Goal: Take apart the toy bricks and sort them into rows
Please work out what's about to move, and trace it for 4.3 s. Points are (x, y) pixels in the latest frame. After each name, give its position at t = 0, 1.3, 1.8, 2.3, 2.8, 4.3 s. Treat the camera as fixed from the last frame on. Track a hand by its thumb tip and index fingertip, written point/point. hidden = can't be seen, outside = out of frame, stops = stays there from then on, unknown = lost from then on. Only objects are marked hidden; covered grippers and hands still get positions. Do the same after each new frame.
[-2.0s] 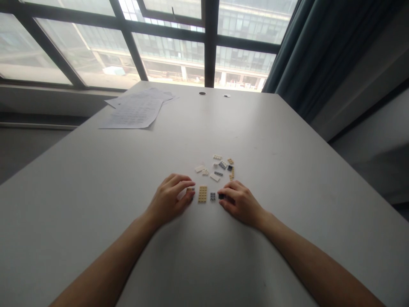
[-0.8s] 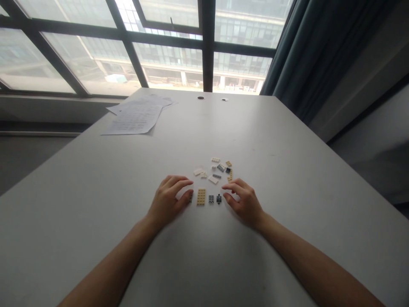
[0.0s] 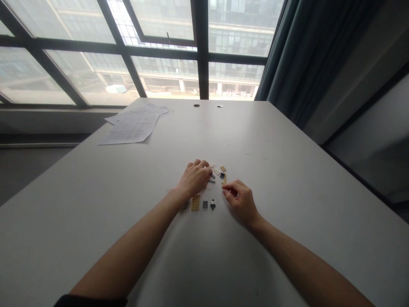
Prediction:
wide gray toy plate: hidden (211, 201) (214, 203) (211, 206) (204, 198) (225, 217)
white studded toy plate: (217, 171) (217, 171) (217, 171) (217, 171) (217, 171) (237, 198)
left hand: (209, 175)/(212, 175) (207, 203)/(208, 197) (209, 210)/(212, 213) (208, 206)/(211, 203) (203, 202)/(203, 198) (221, 224)/(227, 217)
right hand: (225, 190)/(222, 190) (216, 205)/(214, 209) (219, 203)/(214, 200) (213, 212)/(212, 216) (219, 190)/(218, 185) (239, 197)/(235, 194)

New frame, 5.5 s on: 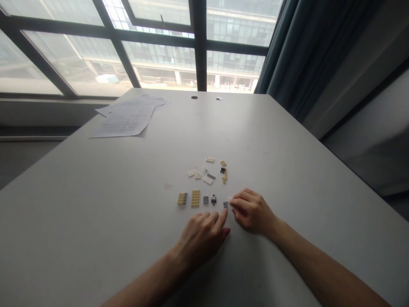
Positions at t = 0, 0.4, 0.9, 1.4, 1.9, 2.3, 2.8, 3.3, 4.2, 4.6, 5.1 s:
narrow gray toy strip: (211, 177) (211, 177) (211, 177) (211, 177) (211, 177) (211, 177) (215, 187) (220, 198) stops
left hand: (227, 228)/(228, 212) (227, 226)/(228, 205) (226, 223)/(226, 203) (227, 223)/(226, 204) (227, 223)/(226, 205) (215, 191)/(212, 188) (216, 175)/(208, 176) (220, 203)/(221, 197) (223, 202)/(222, 196) stops
right hand: (236, 208)/(228, 206) (232, 205)/(230, 206) (232, 205)/(229, 194) (230, 203)/(227, 195) (229, 204)/(227, 195) stops

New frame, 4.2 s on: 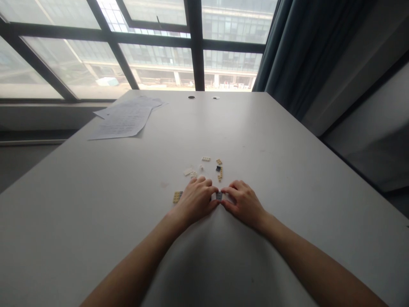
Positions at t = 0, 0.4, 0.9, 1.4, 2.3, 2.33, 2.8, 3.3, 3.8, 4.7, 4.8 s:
narrow gray toy strip: (217, 195) (217, 195) (217, 194) (228, 190) (224, 189) (224, 189) (223, 190) (225, 185) (217, 187) (216, 195) (216, 195)
left hand: (219, 200)/(218, 194) (219, 200)/(218, 194) (219, 199)/(218, 192) (228, 192)/(229, 194) (222, 187)/(227, 187) (222, 187)/(227, 187) (221, 188)/(227, 187) (225, 193)/(225, 182) (216, 193)/(218, 183) (213, 201)/(217, 194) (213, 200)/(217, 194)
right hand: (222, 201)/(221, 192) (222, 201)/(221, 192) (222, 201)/(221, 191) (231, 194)/(229, 191) (230, 199)/(226, 199) (230, 199)/(226, 200) (226, 197)/(225, 196) (227, 193)/(228, 191) (229, 191)/(227, 189) (224, 201)/(222, 191) (224, 201)/(222, 191)

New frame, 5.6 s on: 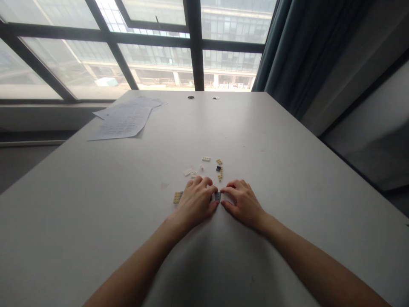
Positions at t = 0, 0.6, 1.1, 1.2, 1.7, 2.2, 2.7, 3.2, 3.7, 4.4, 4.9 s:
left hand: (216, 199)/(217, 194) (217, 200)/(217, 194) (193, 174)/(192, 169) (183, 170)/(183, 166) (184, 173)/(185, 170) (183, 169)/(183, 165) (183, 172)/(186, 169) (182, 174)/(185, 174) (180, 174)/(181, 174) stops
right hand: (223, 201)/(220, 192) (223, 201)/(220, 191) (223, 198)/(221, 189) (224, 197)/(222, 189) (226, 194)/(223, 186) (223, 181)/(218, 176) (225, 176)/(220, 175) (226, 177)/(222, 176) (231, 175)/(226, 171) (232, 176)/(227, 174) (231, 176)/(227, 174)

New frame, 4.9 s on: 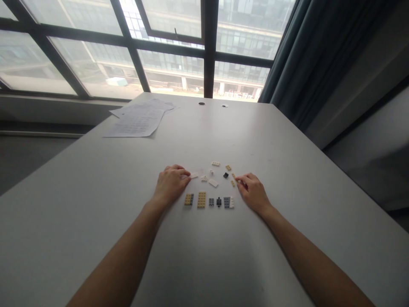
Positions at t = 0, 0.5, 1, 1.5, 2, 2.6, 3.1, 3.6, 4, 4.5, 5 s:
long tan toy strip: (234, 177) (233, 176) (234, 176) (234, 176) (234, 176) (234, 175) (234, 177) (234, 179) (236, 177) (226, 189) (224, 193)
left hand: (189, 176)/(190, 176) (189, 176)/(191, 176) (189, 176)/(189, 177) (187, 174)/(188, 174) (188, 174)/(189, 174) (190, 175)/(190, 175) (189, 176)/(191, 176) (192, 177)/(192, 177) (200, 174)/(201, 174) (222, 188)/(217, 193) (219, 196)/(217, 197)
right hand: (239, 183)/(235, 180) (239, 183)/(235, 180) (239, 183)/(235, 180) (239, 184)/(235, 180) (239, 184)/(235, 179) (239, 183)/(236, 179) (240, 182)/(238, 180) (240, 180)/(239, 182) (242, 180)/(240, 181) (233, 193)/(229, 192) (231, 196)/(228, 196)

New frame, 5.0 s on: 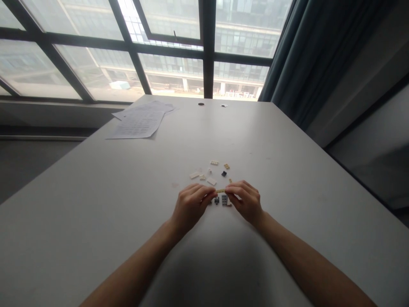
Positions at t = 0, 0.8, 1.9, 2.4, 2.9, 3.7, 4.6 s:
long tan toy strip: (221, 191) (224, 194) (214, 206) (207, 220) (205, 225) (201, 221) (199, 221)
left hand: (217, 194)/(215, 195) (221, 203)/(219, 204) (211, 200)/(213, 196) (203, 224)/(200, 230) (205, 231)/(203, 235) (200, 228)/(205, 221) (197, 223)/(196, 215)
right hand: (229, 194)/(225, 194) (230, 191)/(226, 190) (219, 218)/(214, 220) (212, 218)/(213, 220) (206, 222)/(212, 226) (237, 185)/(233, 184) (243, 179)/(241, 177)

